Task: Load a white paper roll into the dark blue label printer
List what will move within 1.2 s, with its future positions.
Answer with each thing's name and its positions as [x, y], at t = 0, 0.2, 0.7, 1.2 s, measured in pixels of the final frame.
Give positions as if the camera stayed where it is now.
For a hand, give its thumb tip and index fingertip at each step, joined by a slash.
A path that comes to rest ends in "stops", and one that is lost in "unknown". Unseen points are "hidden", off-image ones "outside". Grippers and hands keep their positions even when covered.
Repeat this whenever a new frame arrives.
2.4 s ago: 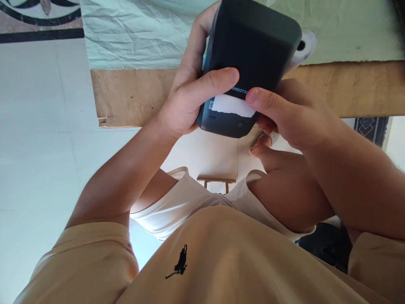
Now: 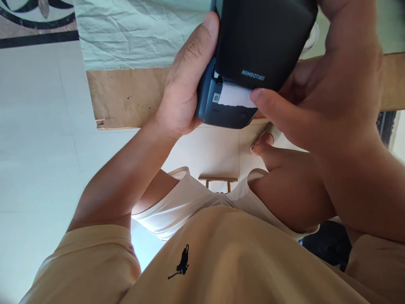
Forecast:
white paper roll with wide black core: [237, 95] [242, 95] [251, 61] [254, 63]
left hand: [212, 10]/[256, 37] [217, 19]/[234, 57] [225, 30]/[228, 56] [227, 32]/[234, 53]

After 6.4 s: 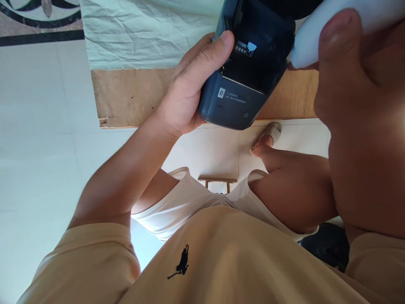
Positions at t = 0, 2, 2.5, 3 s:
dark blue label printer: [248, 61] hidden hidden [246, 69]
white paper roll with wide black core: hidden [330, 49] [317, 56] [318, 54]

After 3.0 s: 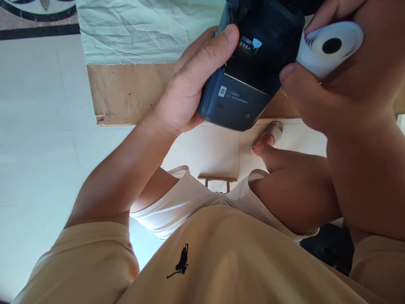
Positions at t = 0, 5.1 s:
dark blue label printer: [249, 63] [255, 51]
white paper roll with wide black core: [329, 48] [334, 14]
left hand: [234, 22]/[231, 58] outside
right hand: [299, 74]/[302, 36] [294, 46]/[302, 93]

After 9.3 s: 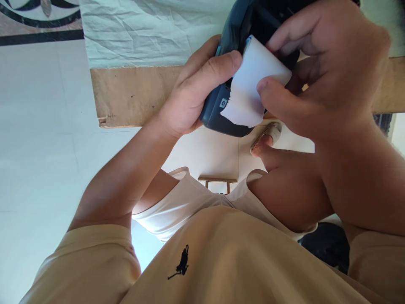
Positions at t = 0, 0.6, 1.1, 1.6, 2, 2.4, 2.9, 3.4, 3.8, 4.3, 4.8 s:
left hand: [236, 48]/[246, 58] [237, 49]/[247, 59] [237, 53]/[245, 59] [237, 48]/[246, 56] [237, 50]/[245, 56] [237, 50]/[245, 57] [239, 50]/[244, 58] [238, 50]/[246, 57] [238, 52]/[246, 61] [239, 52]/[241, 64] [238, 51]/[241, 64]

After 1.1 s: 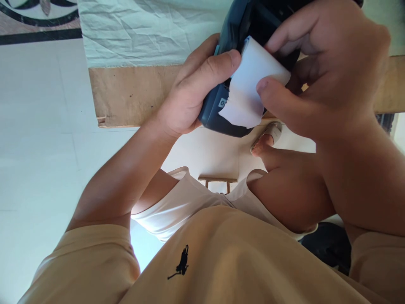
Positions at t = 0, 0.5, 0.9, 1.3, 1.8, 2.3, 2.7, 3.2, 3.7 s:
right hand: [270, 87]/[271, 50] [267, 88]/[268, 54] [268, 86]/[271, 49] [265, 90]/[267, 55] [269, 88]/[271, 52] [268, 90]/[269, 53] [265, 91]/[265, 57] [263, 93]/[263, 60] [265, 91]/[266, 57]

